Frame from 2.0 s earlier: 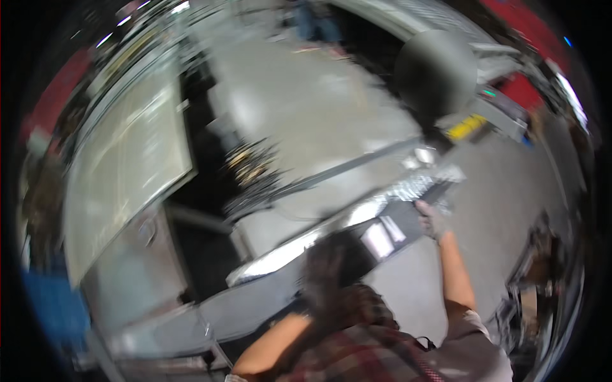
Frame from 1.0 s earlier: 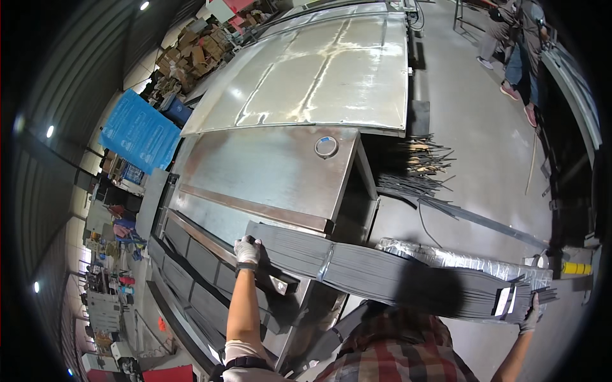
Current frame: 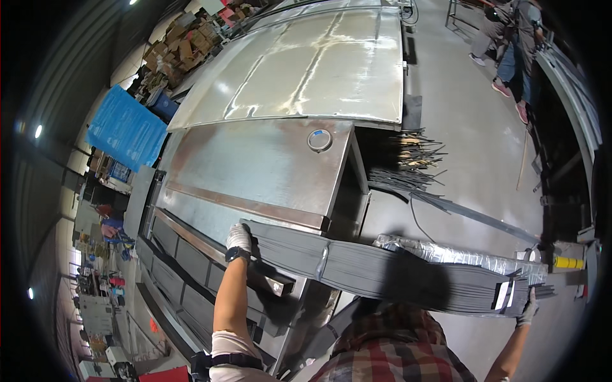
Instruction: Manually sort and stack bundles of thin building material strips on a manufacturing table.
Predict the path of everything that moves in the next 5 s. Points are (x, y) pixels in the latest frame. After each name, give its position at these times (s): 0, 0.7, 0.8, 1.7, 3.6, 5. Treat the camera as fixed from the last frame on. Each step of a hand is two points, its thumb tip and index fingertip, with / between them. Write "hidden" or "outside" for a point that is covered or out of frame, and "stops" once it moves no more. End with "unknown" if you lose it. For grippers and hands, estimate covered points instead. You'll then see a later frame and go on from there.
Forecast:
strapped bundle of grey strips with white label and uneven end: (378, 272) (375, 267) (373, 267) (361, 261) (410, 277) (392, 275)
left hand: (252, 239)/(243, 229) (245, 230)/(243, 228) (242, 232)/(241, 231) (247, 232)/(245, 233) (416, 308)/(425, 271) (258, 228)/(237, 230)
right hand: (533, 288)/(528, 284) (543, 275)/(547, 271) (409, 271)/(423, 250) (254, 266)/(258, 230) (525, 291)/(520, 292) (521, 296)/(516, 291)

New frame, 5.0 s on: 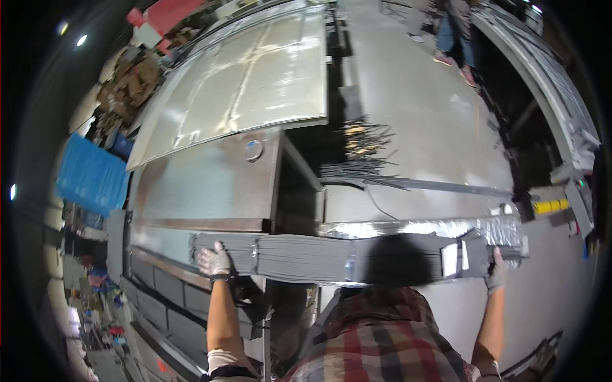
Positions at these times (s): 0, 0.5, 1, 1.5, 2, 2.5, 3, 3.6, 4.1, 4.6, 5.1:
strapped bundle of grey strips with white label and uneven end: (344, 259) (355, 257) (382, 256) (381, 256) (380, 258) (365, 261) (370, 261) (364, 263) (362, 262) (358, 262) (354, 260)
left hand: (218, 242)/(201, 249) (389, 290)/(397, 241) (442, 289)/(455, 244) (444, 287)/(452, 241) (449, 281)/(453, 242) (399, 293)/(383, 260) (401, 290)/(391, 258) (398, 295)/(387, 259) (391, 290)/(387, 260) (403, 290)/(393, 244) (367, 278)/(332, 280)
right hand: (496, 249)/(489, 246) (478, 245)/(475, 247) (476, 245)/(473, 247) (473, 248)/(468, 249) (475, 247)/(472, 245) (479, 247)/(473, 247) (486, 243)/(483, 243) (475, 243)/(472, 240) (472, 242)/(468, 239) (470, 245)/(467, 245) (470, 243)/(463, 243)

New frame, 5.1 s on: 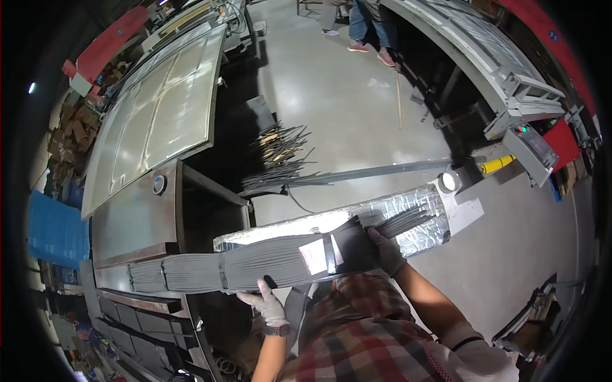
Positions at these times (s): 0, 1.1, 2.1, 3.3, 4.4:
strapped bundle of grey strips with white label and uneven end: (253, 265) (194, 272) hidden (175, 275) (176, 273)
slim strapped bundle of dark grey strips with white label: (296, 306) (296, 306) (297, 314) outside hidden
left hand: (260, 280)/(235, 286) (274, 282)/(274, 276) (299, 326)/(295, 325) outside (170, 329)/(165, 325)
right hand: (372, 228)/(365, 229) (306, 239)/(303, 237) (340, 309)/(340, 309) (316, 381)/outside (213, 290)/(208, 277)

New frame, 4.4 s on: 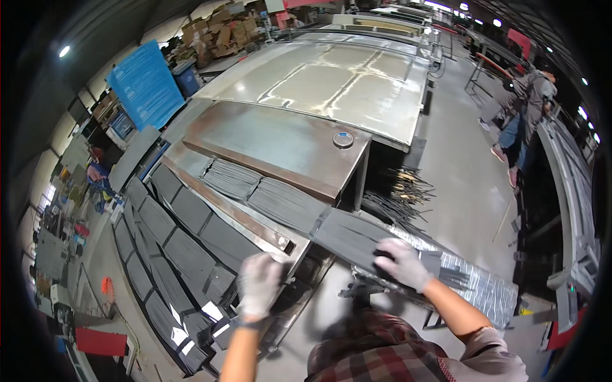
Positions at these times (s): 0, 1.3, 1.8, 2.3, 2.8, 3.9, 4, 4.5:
strapped bundle of grey strips with white label and uneven end: (320, 222) (319, 234) (317, 242) (301, 233) (306, 228) (303, 228) stops
left hand: (275, 266)/(270, 257) (319, 248)/(311, 240) (324, 271)/(298, 267) (335, 254)/(327, 253) (374, 283)/(385, 247) (358, 282)/(377, 249) (359, 281)/(378, 249) (363, 267)/(377, 250)
right hand: (379, 261)/(379, 248) (328, 259)/(333, 225) (358, 243)/(355, 239) (368, 228)/(361, 227) (411, 286)/(409, 273) (405, 282)/(402, 279) (399, 282)/(396, 280) (398, 283)/(398, 285)

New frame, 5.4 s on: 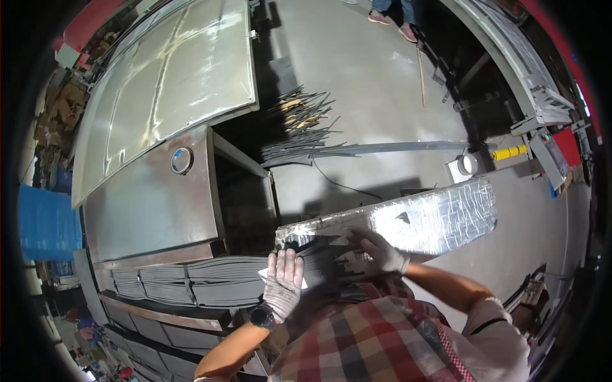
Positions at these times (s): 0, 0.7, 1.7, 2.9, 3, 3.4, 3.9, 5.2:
strapped bundle of grey strips with white label and uneven end: (215, 283) (221, 281) (221, 281) (220, 282) (219, 282) (210, 283) (184, 287) (130, 308)
left hand: (293, 281)/(296, 259) (290, 279)/(296, 260) (299, 285)/(296, 263) (312, 297)/(299, 264) (310, 295)/(298, 265) (302, 295)/(297, 289) (274, 289)/(268, 281) (158, 325)/(163, 307)
right hand: (362, 240)/(351, 229) (331, 267)/(330, 258) (331, 278)/(330, 272) (329, 268)/(330, 271) (329, 274)/(330, 274) (287, 267)/(277, 247) (275, 286)/(257, 258) (143, 315)/(152, 313)

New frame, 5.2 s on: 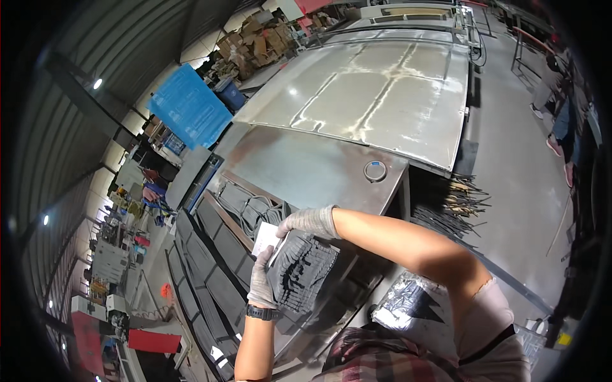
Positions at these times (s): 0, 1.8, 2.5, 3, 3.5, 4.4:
strapped bundle of grey strips with white label and uneven end: (263, 220) (322, 256) (349, 274) (342, 273) (312, 246) (305, 252)
left hand: (270, 249)/(285, 243) (245, 193)/(256, 203) (238, 190)/(244, 192) (382, 314)/(380, 316) (344, 285)/(345, 281) (374, 304)/(374, 295)
right hand: (276, 234)/(277, 238) (463, 330)/(468, 316) (469, 318)/(470, 323) (399, 286)/(403, 269) (358, 268)/(359, 267) (377, 290)/(377, 274)

